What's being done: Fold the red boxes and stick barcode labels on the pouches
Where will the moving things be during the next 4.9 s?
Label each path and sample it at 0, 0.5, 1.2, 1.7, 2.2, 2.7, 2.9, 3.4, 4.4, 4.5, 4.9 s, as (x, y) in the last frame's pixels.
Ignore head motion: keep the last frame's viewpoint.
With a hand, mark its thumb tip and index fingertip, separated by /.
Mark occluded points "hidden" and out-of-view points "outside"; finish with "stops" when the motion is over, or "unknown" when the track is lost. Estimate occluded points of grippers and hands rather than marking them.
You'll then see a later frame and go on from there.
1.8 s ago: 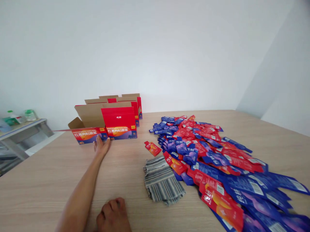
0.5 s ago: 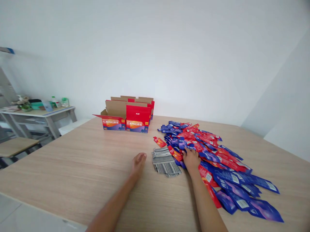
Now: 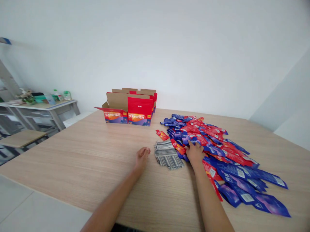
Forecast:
grey striped cloth: (168, 155) (168, 155) (168, 155) (168, 155) (168, 155) (168, 155) (168, 155) (164, 148) (165, 166) (164, 164) (150, 174)
blue spouted pouch: hidden (189, 144) (136, 149) (145, 155) (147, 155) (146, 154) (147, 154) (144, 154) (156, 169) (155, 166) (148, 164)
blue spouted pouch: hidden (193, 143) (146, 148) (160, 154) (159, 151) (193, 151) (194, 152) (195, 155) stops
left hand: (149, 147)/(150, 152) (149, 147)/(149, 150) (132, 140)/(147, 145) (143, 144)/(151, 148) (145, 145)/(153, 145) (141, 142)/(150, 141) (140, 142)/(150, 141) (137, 145)/(146, 144) (160, 158)/(160, 159) (157, 154)/(158, 158) (147, 150)/(145, 146)
right hand: (187, 146)/(189, 141) (189, 145)/(189, 144) (141, 164)/(138, 156) (165, 145)/(165, 143) (157, 150)/(160, 152) (196, 141)/(199, 145) (180, 144)/(184, 140) (165, 144)/(164, 148) (161, 146)/(162, 147) (165, 143)/(165, 145) (160, 152)/(154, 153)

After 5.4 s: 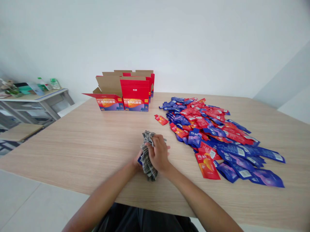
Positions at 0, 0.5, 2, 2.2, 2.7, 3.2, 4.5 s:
grey striped cloth: (148, 157) (172, 146) (167, 162) (161, 157) (157, 160) (159, 157) (152, 145)
blue spouted pouch: (140, 159) (148, 145) (106, 134) stops
blue spouted pouch: (195, 138) (195, 138) (162, 142) (161, 141) (151, 136) (157, 139) hidden
left hand: (149, 141)/(157, 140) (146, 134)/(156, 137) (157, 142)/(152, 145) (151, 135)/(153, 138) (148, 134)/(155, 135) (151, 138)/(154, 138) (136, 136)/(147, 140)
right hand: (148, 142)/(147, 141) (165, 127)/(164, 127) (154, 142)/(157, 136) (155, 137)/(156, 131) (149, 140)/(150, 132) (155, 136)/(155, 130) (144, 153)/(136, 141)

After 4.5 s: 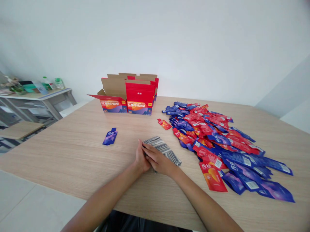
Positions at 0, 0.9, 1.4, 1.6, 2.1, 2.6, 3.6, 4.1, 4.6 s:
grey striped cloth: (160, 151) (151, 151) (152, 140) (158, 145) (163, 171) (160, 161) stops
blue spouted pouch: hidden (156, 148) (147, 153) (146, 149) (155, 144) (152, 147) (117, 133) (116, 140) (116, 140)
blue spouted pouch: hidden hidden hidden hidden hidden hidden (202, 132) (164, 148) (157, 140)
left hand: (140, 140)/(151, 145) (143, 137)/(156, 139) (141, 136)/(154, 137) (141, 137)/(156, 138) (154, 140)/(160, 147) (156, 142)/(154, 143) (122, 133)/(118, 128) (146, 140)/(141, 141) (153, 140)/(154, 142)
right hand: (148, 158)/(140, 146) (158, 141)/(154, 133) (141, 162)/(146, 146) (140, 161)/(148, 142) (149, 151)/(152, 139) (189, 139)/(193, 139) (206, 126)/(208, 129) (169, 136)/(170, 136) (166, 136)/(167, 137)

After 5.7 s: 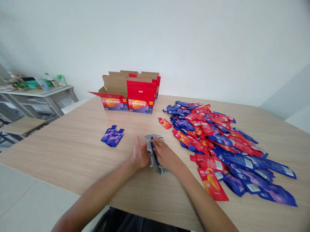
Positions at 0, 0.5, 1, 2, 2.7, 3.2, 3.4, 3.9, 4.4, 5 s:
grey striped cloth: (156, 159) (159, 162) (160, 148) (157, 158) (161, 154) (161, 160) stops
blue spouted pouch: (155, 147) (160, 138) (145, 147) (154, 148) (146, 147) (152, 141) (146, 139) (112, 132) (109, 131) hidden
blue spouted pouch: hidden hidden hidden hidden hidden hidden hidden (215, 135) (209, 130) (162, 153)
left hand: (138, 137)/(156, 138) (142, 137)/(161, 143) (137, 137)/(153, 141) (139, 137)/(158, 140) (138, 138)/(151, 144) (150, 137)/(154, 139) (147, 135)/(146, 135) (119, 133)/(112, 129) (122, 131)/(112, 126) (115, 126)/(108, 120)
right hand: (154, 150)/(151, 141) (157, 142)/(158, 133) (146, 156)/(143, 140) (148, 156)/(152, 138) (143, 154)/(142, 143) (144, 159)/(144, 141) (169, 136)/(172, 126) (209, 139)/(214, 134) (213, 127)/(208, 128) (159, 153)/(157, 140)

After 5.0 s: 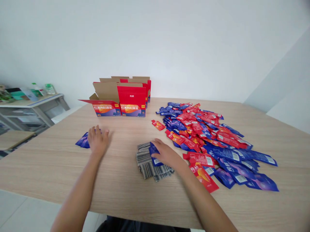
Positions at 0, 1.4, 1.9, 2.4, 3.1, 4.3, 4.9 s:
grey striped cloth: (152, 163) (152, 157) (155, 159) (156, 150) (151, 155) (155, 157) (152, 157)
blue spouted pouch: (155, 154) (155, 144) (150, 139) (141, 148) (148, 151) (147, 140) (152, 144)
left hand: (108, 131)/(100, 126) (148, 145)/(146, 143) (150, 142)/(150, 143) (133, 140)/(146, 141) (138, 139)/(149, 140) (138, 140)/(150, 143) (132, 136)/(145, 138)
right hand: (153, 155)/(151, 142) (154, 147)/(159, 135) (152, 141)/(151, 139) (135, 166)/(141, 148) (145, 155)/(146, 146) (149, 144)/(147, 141) (155, 136)/(155, 144)

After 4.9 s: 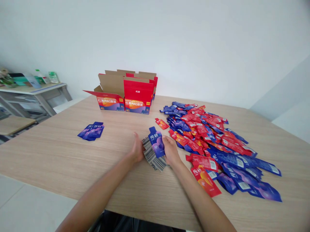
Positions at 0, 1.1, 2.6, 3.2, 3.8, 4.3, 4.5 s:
grey striped cloth: (154, 155) (157, 152) (156, 154) (154, 153) (155, 152) (161, 147) (161, 147)
blue spouted pouch: (157, 142) (105, 129) stops
blue spouted pouch: hidden (211, 135) (159, 153) (156, 149) (158, 144) (151, 150) (150, 152)
left hand: (135, 133)/(149, 136) (105, 130)/(102, 126) (154, 151)/(156, 141) (154, 160)/(152, 139) (152, 162)/(152, 139) (151, 159)/(151, 136) (149, 160)/(150, 136)
right hand: (161, 134)/(159, 143) (208, 138)/(208, 138) (157, 152)/(154, 148) (157, 151)/(154, 146) (153, 153)/(154, 147) (144, 164)/(145, 146) (149, 167)/(145, 149)

